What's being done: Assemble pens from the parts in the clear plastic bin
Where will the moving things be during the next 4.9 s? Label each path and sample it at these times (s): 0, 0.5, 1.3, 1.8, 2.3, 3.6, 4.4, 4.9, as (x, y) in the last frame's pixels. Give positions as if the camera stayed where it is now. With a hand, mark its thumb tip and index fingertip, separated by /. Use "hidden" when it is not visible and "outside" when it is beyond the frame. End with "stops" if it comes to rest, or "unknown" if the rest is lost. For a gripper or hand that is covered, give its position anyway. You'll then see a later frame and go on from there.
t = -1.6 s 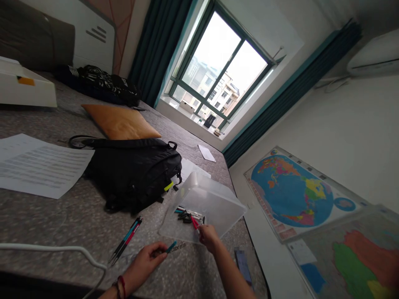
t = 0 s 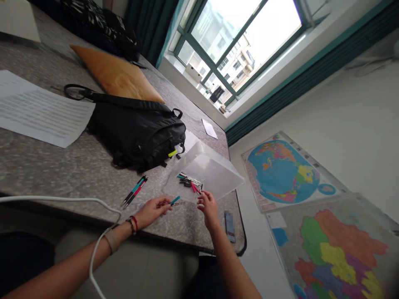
black pen grip section: hidden hidden hidden hidden hidden hidden (181, 192) (189, 196)
right hand: (202, 193)/(201, 192) (194, 189)/(194, 186) (195, 190)/(194, 185) (190, 199)/(192, 195) (189, 187)/(187, 185) unknown

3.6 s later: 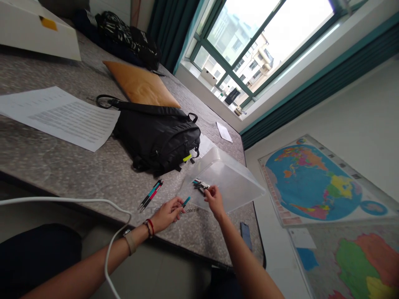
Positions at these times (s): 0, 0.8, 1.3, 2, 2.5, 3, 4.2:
black pen grip section: hidden (195, 200) (203, 203) hidden hidden hidden (199, 218)

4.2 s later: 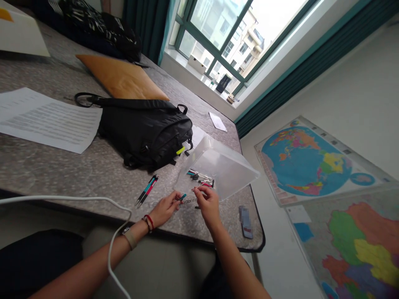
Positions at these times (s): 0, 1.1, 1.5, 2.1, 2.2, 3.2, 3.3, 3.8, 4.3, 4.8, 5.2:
black pen grip section: hidden hidden hidden (216, 223) (216, 221) (222, 220) (223, 220) (222, 218) (210, 210) (190, 200) hidden
left hand: (181, 201)/(182, 199) (181, 203)/(182, 201) (180, 200)/(178, 198) (180, 204)/(177, 199) (180, 204)/(177, 199) (180, 206)/(179, 201) (180, 206)/(179, 201) (181, 203)/(182, 200) (180, 203)/(181, 205) (189, 201)/(188, 196) (187, 199)/(186, 194)
right hand: (196, 189)/(194, 190) (210, 216)/(208, 212) (211, 224)/(208, 212) (216, 226)/(217, 219) (216, 226)/(216, 219) (222, 224)/(220, 214) (223, 225)/(220, 213) (221, 220)/(218, 216) (207, 212)/(205, 208) (188, 203)/(187, 198) (211, 176)/(210, 176)

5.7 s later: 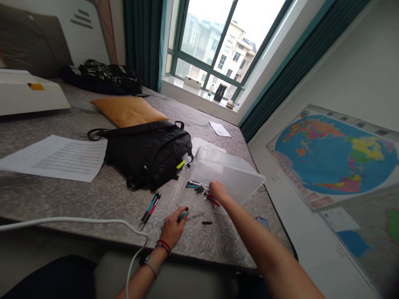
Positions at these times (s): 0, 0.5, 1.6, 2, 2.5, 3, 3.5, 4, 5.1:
teal pen barrel: (182, 216) (182, 214) (184, 217) (185, 215) (184, 217) (184, 216) (183, 215) (183, 216) (192, 222)
thin pen refill: hidden hidden (192, 211) (194, 210) (196, 218) (225, 210) (196, 213) hidden (199, 223)
left hand: (187, 214)/(188, 209) (187, 214)/(188, 209) (190, 217)/(191, 212) (190, 217)/(192, 213) (191, 217)/(190, 212) (190, 215)/(190, 211) (189, 215)/(189, 210) (188, 215)/(189, 210) (194, 223)/(195, 222)
right hand: (211, 188)/(211, 189) (209, 187)/(209, 187) (193, 210)/(194, 211) (192, 212)/(193, 212) (201, 214)/(206, 214) (224, 210)/(225, 211) (202, 212)/(201, 212) (191, 215)/(189, 214) (219, 226)/(219, 220)

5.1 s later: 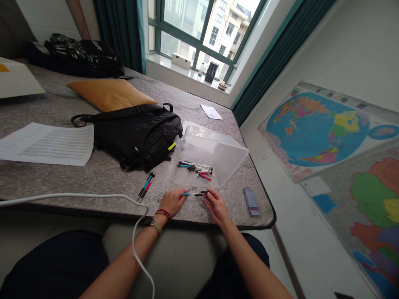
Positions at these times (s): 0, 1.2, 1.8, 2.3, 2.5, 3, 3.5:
teal pen barrel: (185, 194) (187, 195) (190, 196) stops
black pen grip section: (204, 193) (198, 195) (196, 196) stops
right hand: (208, 194)/(209, 190) (202, 197)/(202, 193) (199, 199)/(198, 197) (199, 195)/(198, 200) (197, 200)/(198, 197) (199, 199)/(199, 199) (199, 196)/(196, 201)

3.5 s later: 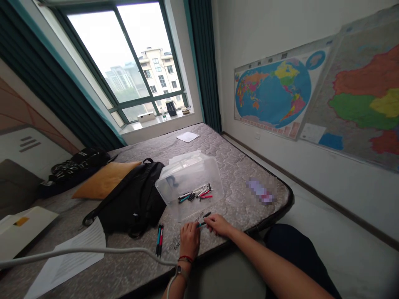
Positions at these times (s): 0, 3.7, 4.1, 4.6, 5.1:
teal pen barrel: (200, 225) outside outside outside outside
black pen grip section: (204, 223) outside outside outside outside
left hand: (198, 228)/(200, 225) outside outside outside outside
right hand: (204, 220)/(207, 226) outside outside outside outside

